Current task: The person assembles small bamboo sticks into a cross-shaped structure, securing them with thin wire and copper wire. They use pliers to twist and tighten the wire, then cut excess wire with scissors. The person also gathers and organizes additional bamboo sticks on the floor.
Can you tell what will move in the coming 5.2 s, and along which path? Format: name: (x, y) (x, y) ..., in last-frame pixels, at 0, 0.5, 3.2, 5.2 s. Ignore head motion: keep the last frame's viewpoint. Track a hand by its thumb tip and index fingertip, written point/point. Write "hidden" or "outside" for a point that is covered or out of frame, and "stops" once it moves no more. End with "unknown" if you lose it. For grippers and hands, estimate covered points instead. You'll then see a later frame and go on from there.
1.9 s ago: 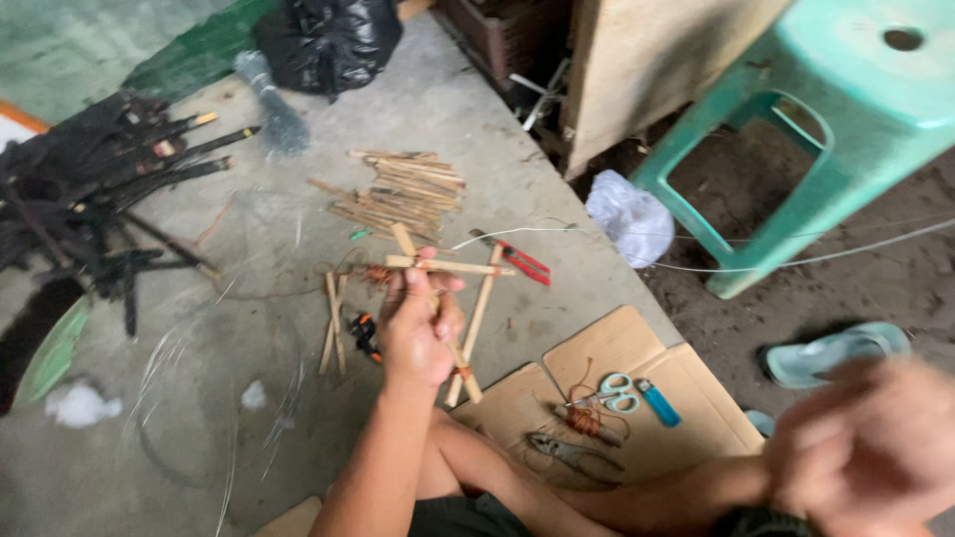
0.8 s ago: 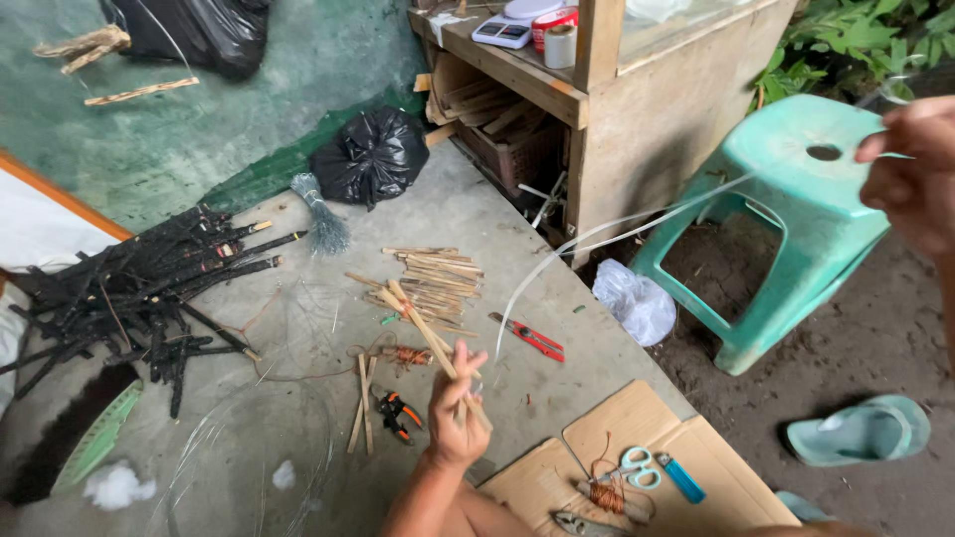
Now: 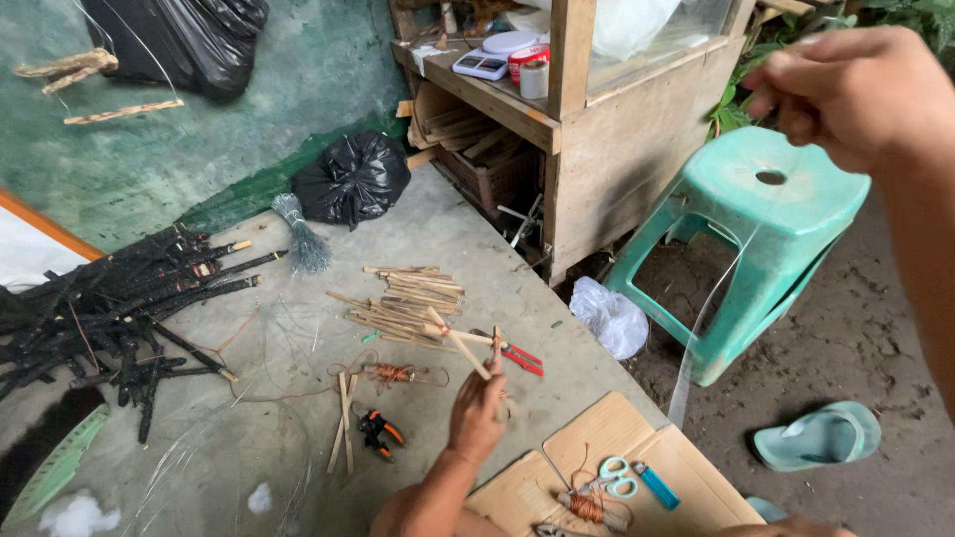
triangular bamboo stick frame: (467, 352) (501, 362) (450, 387) (517, 411)
long thin silver wire with loop: (731, 268) (580, 155) (457, 232) (507, 214)
left hand: (498, 394)/(502, 373) (552, 420)/(533, 372) (403, 120)/(376, 150) unknown
right hand: (779, 50)/(756, 71) (589, 80)/(598, 104) (548, 390)/(549, 364) (566, 396)/(563, 393)

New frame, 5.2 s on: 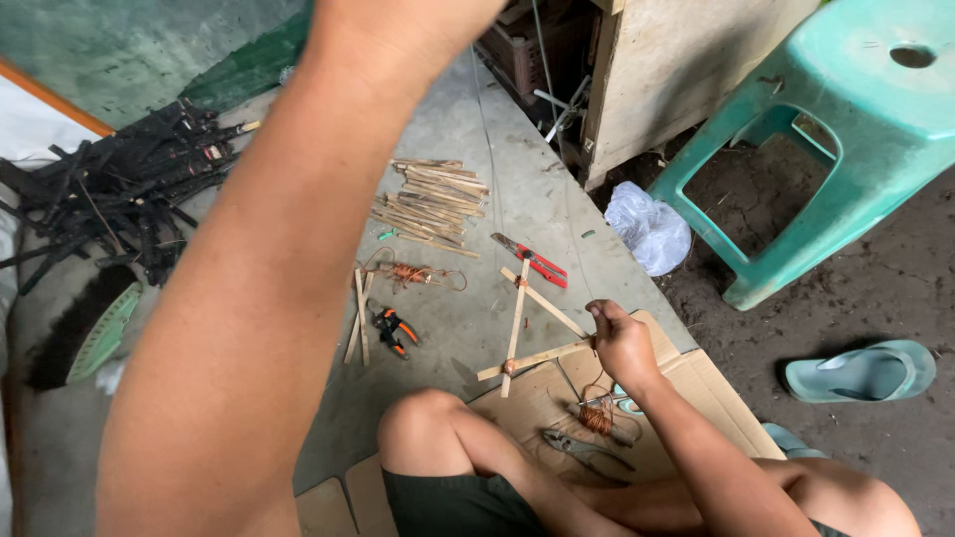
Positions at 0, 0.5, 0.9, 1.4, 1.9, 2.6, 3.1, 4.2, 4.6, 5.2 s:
triangular bamboo stick frame: (537, 324) (539, 319) (558, 290) (526, 289) (538, 321) (517, 314) (522, 320) (517, 339) (507, 345) (493, 349)
long thin silver wire with loop: (545, 97) (494, 171) (441, 233) (402, 388) (550, 421) (585, 301) (541, 132) (495, 146) (545, 179) (468, 192)
right hand: (592, 312)/(588, 309) (600, 304)/(600, 303) (604, 297)/(605, 284) (583, 331)/(572, 309) (609, 335)/(587, 311) (571, 346)/(572, 340) (594, 349)/(587, 356) (585, 343)/(582, 337) (569, 341)/(568, 336) (546, 394)/(544, 388)

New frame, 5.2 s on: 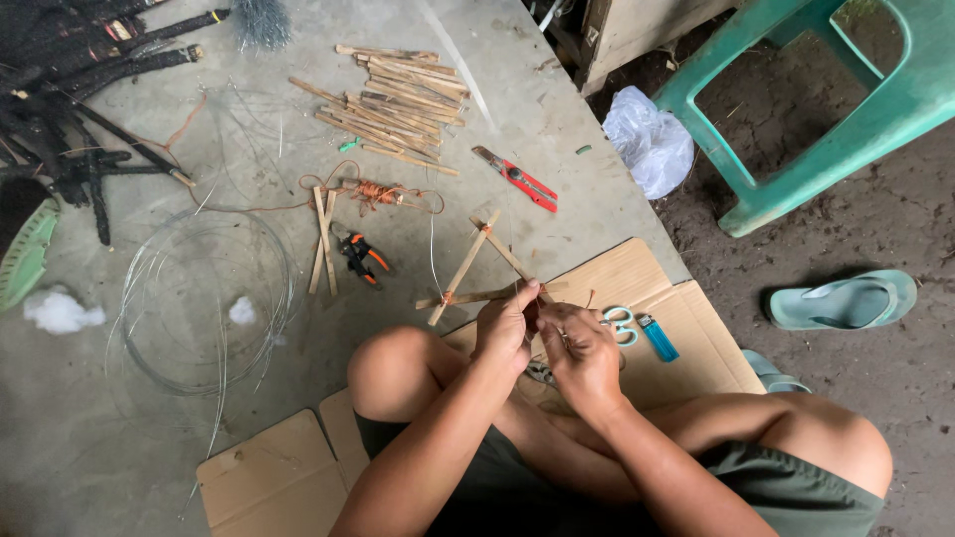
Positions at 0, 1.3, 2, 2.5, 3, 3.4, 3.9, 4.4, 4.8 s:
triangular bamboo stick frame: (486, 274) (522, 272) (512, 275) (483, 267) (503, 272) (484, 261) (505, 273) (514, 280) (489, 266)
long thin silver wire with loop: (466, 82) (514, 82) (641, 140) (696, 198) (676, 104) (647, 138) (716, 156) (658, 85) (700, 105)
left hand: (533, 284)/(534, 289) (561, 309)/(565, 303) (545, 306)/(551, 292) (536, 287)/(531, 267) (552, 307)/(548, 285) (540, 283)/(534, 269) (557, 306)/(548, 290) (560, 316)/(556, 311) (549, 285)/(539, 281)
right hand: (546, 327)/(545, 321) (588, 287)/(602, 273) (590, 307)/(580, 296) (556, 342)/(555, 331) (587, 314)/(580, 306) (565, 341)/(560, 323) (587, 309)/(579, 302) (584, 294)/(578, 298) (563, 311)/(558, 319)

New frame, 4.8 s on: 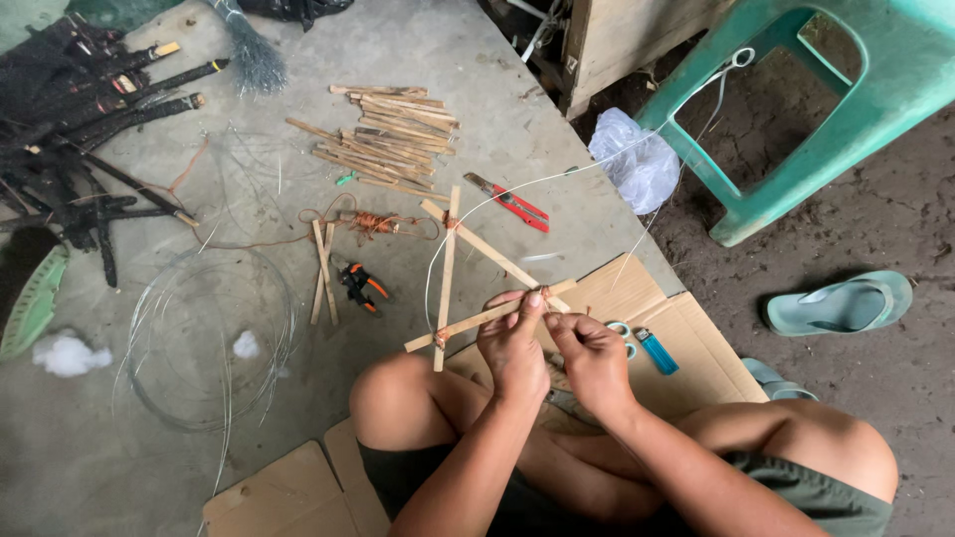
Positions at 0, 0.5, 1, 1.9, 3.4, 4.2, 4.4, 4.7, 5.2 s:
triangular bamboo stick frame: (477, 283) (497, 275) (516, 277) (517, 273) (545, 272) (520, 276) (520, 270) (516, 270) (530, 275)
long thin silver wire with loop: (671, 119) (748, 70) (777, 197) (757, 209) (677, 90) (641, 87) (667, 67) (553, 92) (619, 156)
left hand: (537, 299)/(527, 295) (541, 308)/(531, 304) (553, 318)/(546, 310) (564, 305)/(557, 301) (588, 294)/(587, 293) (567, 285)/(566, 285) (565, 282)/(564, 282) (559, 276)/(559, 279) (573, 290)/(572, 291)
right hand: (552, 324)/(548, 332) (600, 309)/(596, 281) outside outside outside (687, 121)/(709, 39) (603, 277)/(615, 241) (587, 309)/(584, 304) (629, 229)/(624, 231)

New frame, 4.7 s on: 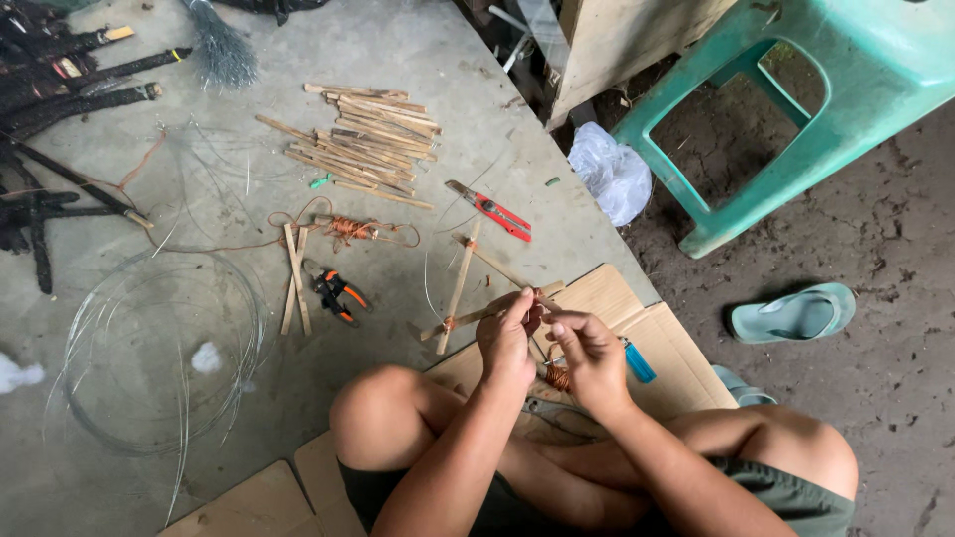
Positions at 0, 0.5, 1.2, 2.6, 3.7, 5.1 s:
triangular bamboo stick frame: (485, 286) (498, 291) (508, 284) (513, 300) (513, 305) (523, 306)
long thin silver wire with loop: (522, 112) (587, 177) (636, 185) (587, 171) (596, 194) (603, 206)
left hand: (527, 292)/(528, 295) (541, 306)/(540, 306) (543, 308)/(541, 310) (548, 328)/(547, 319) (542, 337)/(548, 328) (559, 340)/(548, 326)
right hand: (557, 326)/(555, 321) (597, 247)/(592, 249) (631, 235)/(625, 235) (586, 310)/(590, 314) (585, 322)/(583, 318) (586, 323)/(583, 322)

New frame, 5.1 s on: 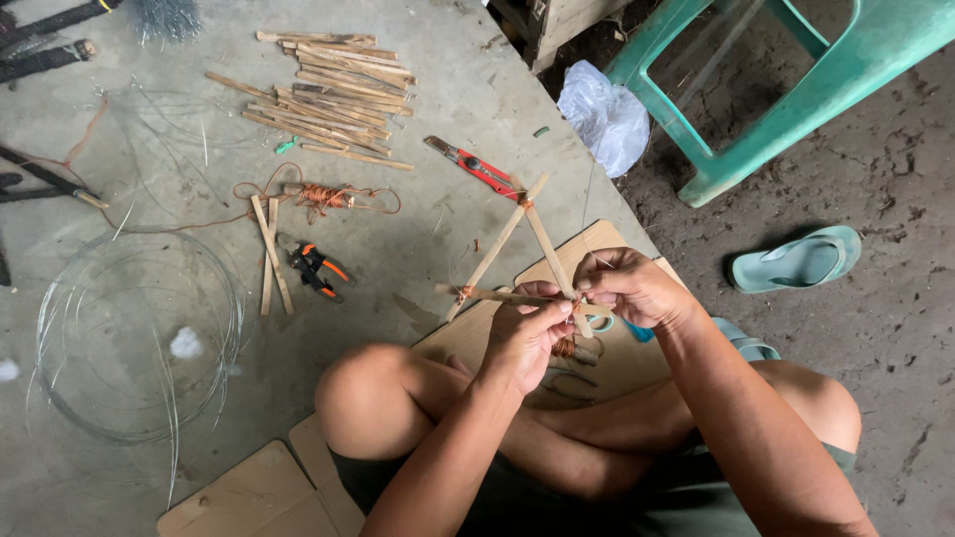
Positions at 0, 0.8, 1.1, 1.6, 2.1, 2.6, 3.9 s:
triangular bamboo stick frame: (524, 267) (480, 223) (482, 226) (497, 224) (520, 224) (499, 238) (510, 240)
long thin silver wire with loop: (612, 157) (617, 143) (611, 127) (627, 114) (639, 107) (592, 404) (580, 275)
left hand: (562, 304)/(551, 288) (530, 240)/(508, 234) (531, 243)/(510, 237) (542, 258)/(523, 244) (561, 262)/(545, 248) (543, 261)/(532, 259) (549, 274)/(537, 268)
right hand: (591, 285)/(587, 283) (545, 285)/(540, 288) (549, 298)/(545, 291) (556, 291)/(547, 282) (592, 255)/(584, 251) (557, 282)/(551, 280) (579, 264)/(580, 265)

